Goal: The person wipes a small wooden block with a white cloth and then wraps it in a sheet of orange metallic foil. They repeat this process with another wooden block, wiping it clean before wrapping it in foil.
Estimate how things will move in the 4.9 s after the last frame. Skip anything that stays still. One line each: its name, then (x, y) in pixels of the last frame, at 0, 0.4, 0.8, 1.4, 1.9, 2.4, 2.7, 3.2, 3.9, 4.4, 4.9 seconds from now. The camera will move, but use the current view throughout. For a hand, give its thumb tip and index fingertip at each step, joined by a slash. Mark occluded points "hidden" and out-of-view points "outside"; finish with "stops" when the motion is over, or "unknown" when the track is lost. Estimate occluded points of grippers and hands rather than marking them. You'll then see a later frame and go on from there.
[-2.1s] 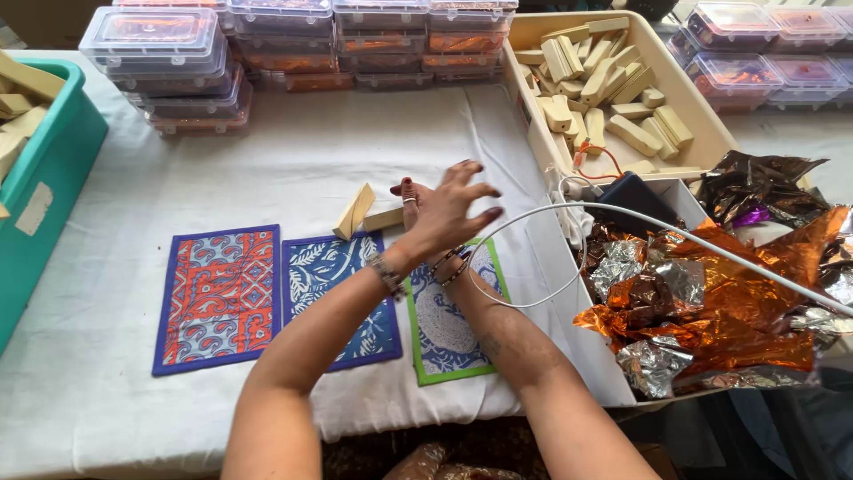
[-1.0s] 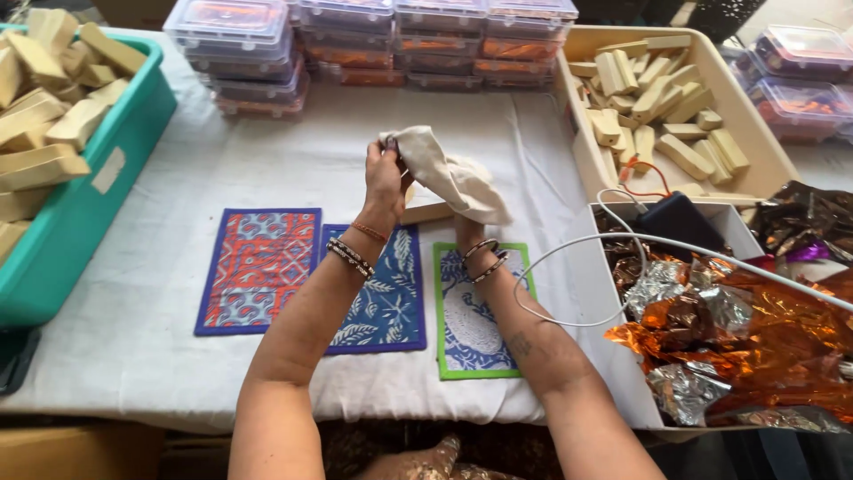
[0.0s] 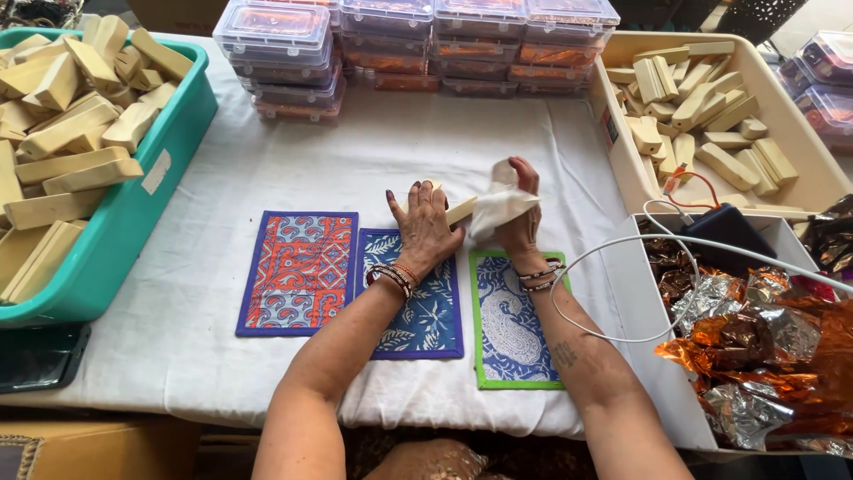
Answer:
white cloth: (501, 205) (477, 221) (505, 191) (502, 178) (484, 187) (474, 190) (483, 166) (495, 173) (470, 181) (464, 182) (441, 185)
small wooden block: (458, 211) (459, 201) (467, 219) (476, 214) (472, 209) (473, 217) (464, 209) (474, 208) (472, 208) (467, 210) (459, 213)
left hand: (464, 223)/(440, 199) (460, 210)/(444, 200) (466, 233)/(452, 206) (479, 216)/(469, 201) (470, 213)/(464, 198) (470, 224)/(463, 208) (462, 217)/(455, 197) (465, 215)/(458, 188) (460, 216)/(459, 200) (468, 221)/(462, 199) (461, 226)/(458, 213)
right hand: (492, 189)/(515, 160) (487, 215)/(496, 193) (519, 183)/(529, 173) (507, 181)/(511, 180) (502, 187)/(514, 190) (492, 192)/(506, 189) (480, 190)/(489, 173) (508, 179)/(514, 180) (498, 186)/(502, 185) (485, 191)/(495, 193) (467, 198)/(471, 196)

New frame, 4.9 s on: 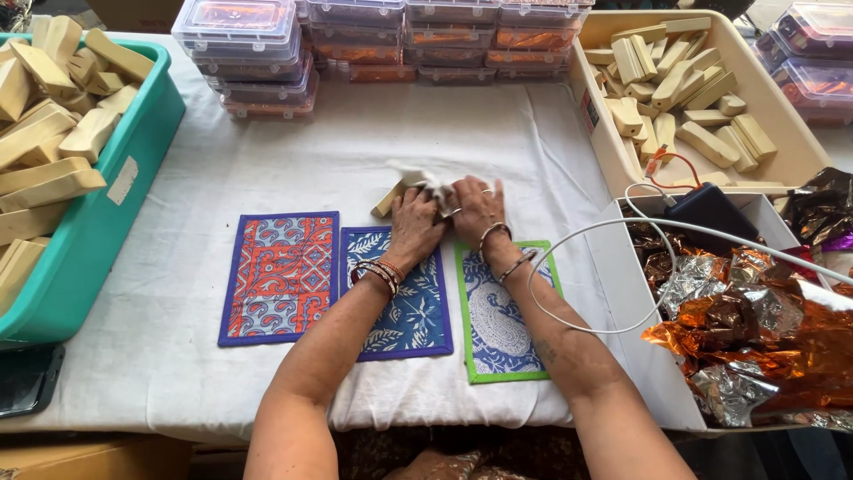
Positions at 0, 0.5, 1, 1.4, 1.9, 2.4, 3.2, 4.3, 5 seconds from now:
white cloth: (421, 180) (439, 167) (465, 150) (482, 149) (499, 152) (447, 160) (484, 160) (460, 175) (465, 163)
small wooden block: (392, 197) (392, 197) (392, 197) (392, 197) (396, 178) (413, 182) (441, 188) stops
small wooden block: (443, 207) (441, 203) (439, 199) (454, 180) (432, 191) (446, 199) (462, 201) (454, 208) (458, 208)
left hand: (445, 221)/(441, 207) (452, 207)/(441, 204) (435, 192)/(437, 196) (439, 188)/(436, 181) (401, 191)/(391, 159) (442, 211)/(436, 175) (457, 218)/(439, 204) (453, 222)/(441, 199) (454, 219)/(437, 207)
right hand: (449, 192)/(453, 189) (443, 196)/(444, 192) (455, 190)/(461, 177) (503, 169)/(505, 167) (511, 166)/(512, 165) (474, 191)/(480, 177) (502, 168)/(503, 170) (475, 180)/(484, 177) (490, 175)/(496, 174)

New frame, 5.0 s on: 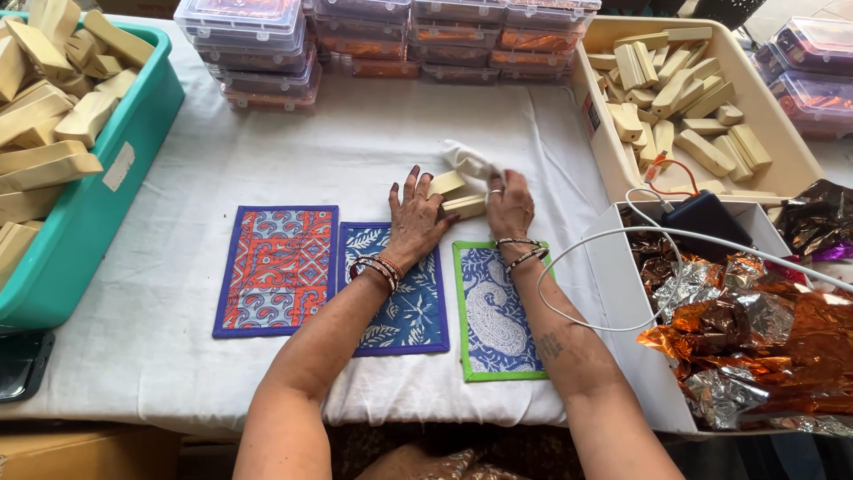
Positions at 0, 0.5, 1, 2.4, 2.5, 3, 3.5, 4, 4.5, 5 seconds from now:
white cloth: (472, 161) (456, 169) (452, 170) (424, 181) (440, 176) (430, 183) (480, 173) (452, 177) (428, 185) (514, 141)
small wooden block: (444, 184) (439, 185) hidden hidden hidden hidden (468, 193) stops
right hand: (496, 175)/(502, 175) (477, 181)/(483, 182) (448, 199)/(448, 187) (449, 194)/(451, 183) (469, 189)/(474, 178) (442, 203)/(441, 185) (503, 168)/(511, 162) (482, 175)/(486, 182) (456, 188)/(463, 191) (484, 173)/(493, 160)

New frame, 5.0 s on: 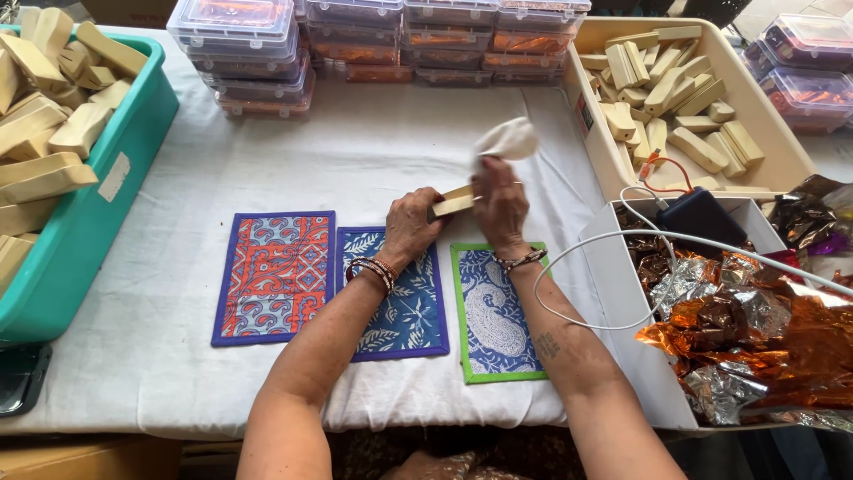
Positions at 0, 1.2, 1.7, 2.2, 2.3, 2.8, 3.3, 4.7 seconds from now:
white cloth: (505, 141) (485, 143) (497, 182) stops
small wooden block: (454, 193) (486, 165) (448, 187) (447, 197) (445, 199) (455, 200) (440, 194) (457, 192)
small wooden block: (453, 205) (448, 188) (443, 207) (442, 209) (444, 210) (455, 213) (440, 206) (457, 204)
left hand: (448, 214)/(441, 202) (432, 199)/(429, 168) (434, 203)/(440, 174) (439, 217)/(434, 180) (444, 220)/(437, 184) (446, 222)/(441, 191) (441, 214)/(431, 183) (445, 217)/(439, 184)
right hand: (476, 174)/(485, 161) (488, 175)/(497, 161) (453, 196)/(457, 179) (450, 205)/(452, 187) (456, 194)/(455, 190) (471, 178)/(454, 170) (448, 198)/(444, 182) (472, 426)/(464, 404)

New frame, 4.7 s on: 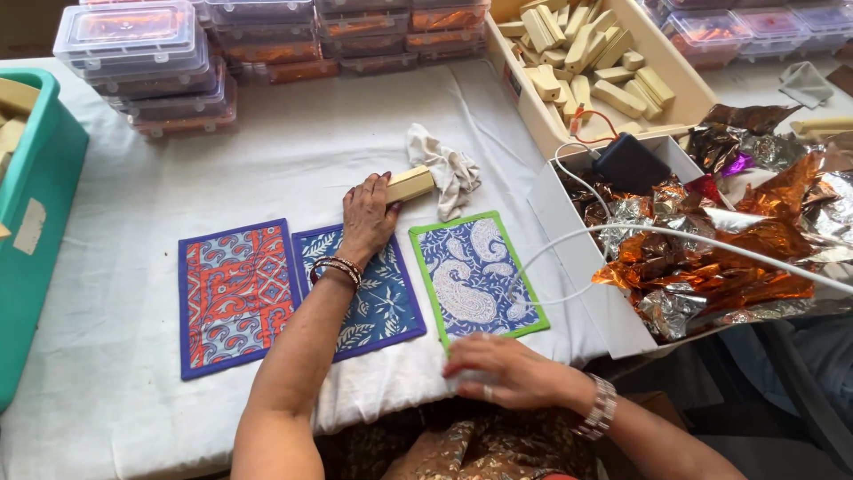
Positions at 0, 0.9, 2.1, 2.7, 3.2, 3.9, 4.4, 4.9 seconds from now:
orange and silver foil sheet: (746, 233) (745, 231) (799, 250) (755, 257) (720, 326) (661, 443) (387, 328) (358, 225)
left hand: (400, 205)/(387, 174) (411, 210)/(402, 174) (685, 259)/(686, 203) (649, 254)/(653, 227) (659, 271)/(654, 212) (498, 253)/(498, 227) (374, 204)/(389, 199) (331, 202)/(305, 181)
right hand: (460, 396)/(450, 378) (751, 250)/(787, 215) (747, 273)/(756, 265) (814, 238)/(822, 242) unknown

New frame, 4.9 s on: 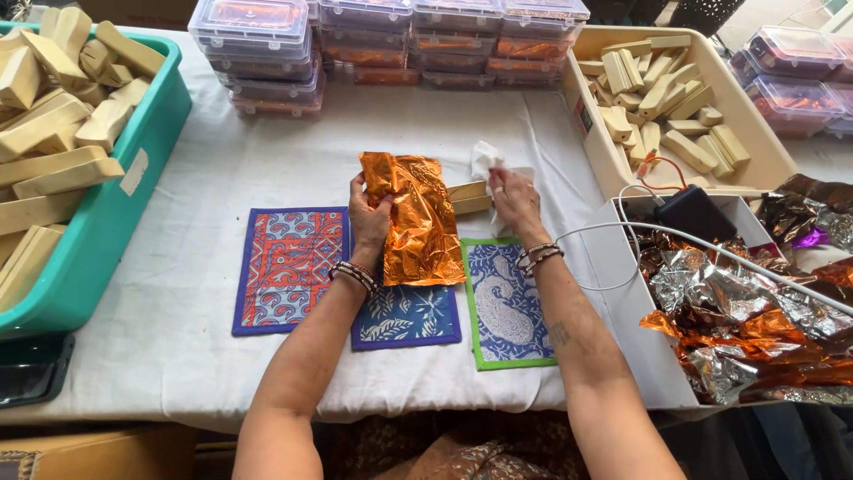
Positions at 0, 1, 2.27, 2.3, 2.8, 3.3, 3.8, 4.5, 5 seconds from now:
white cloth: (496, 173) (547, 178) stops
small wooden block: (468, 192) (458, 185) (466, 164) (457, 167) (465, 177) (467, 178) (469, 157) (459, 179) (456, 169)
small wooden block: (471, 205) (460, 197) (464, 177) (455, 179) (462, 188) (464, 190) (466, 169) (454, 191) (453, 179)
orange and silver foil sheet: (414, 220) (403, 202) (411, 160) (409, 160) (420, 164) (420, 168) (426, 178) (425, 175) (433, 170)
left hand: (391, 195)/(371, 170) (364, 186)/(343, 166) (429, 224)/(432, 223) (431, 225)/(433, 219) (434, 219)/(431, 208) (433, 227)/(433, 204) (440, 237)/(449, 223) (427, 228)/(433, 215) (425, 193)/(412, 173)
right hand: (495, 175)/(494, 170) (459, 208)/(466, 171) (467, 188)/(485, 158) (463, 190)/(478, 159) (468, 201)/(476, 174) (468, 200)/(477, 173) (468, 185)/(482, 155) (463, 197)/(469, 173) (462, 191)/(469, 162)

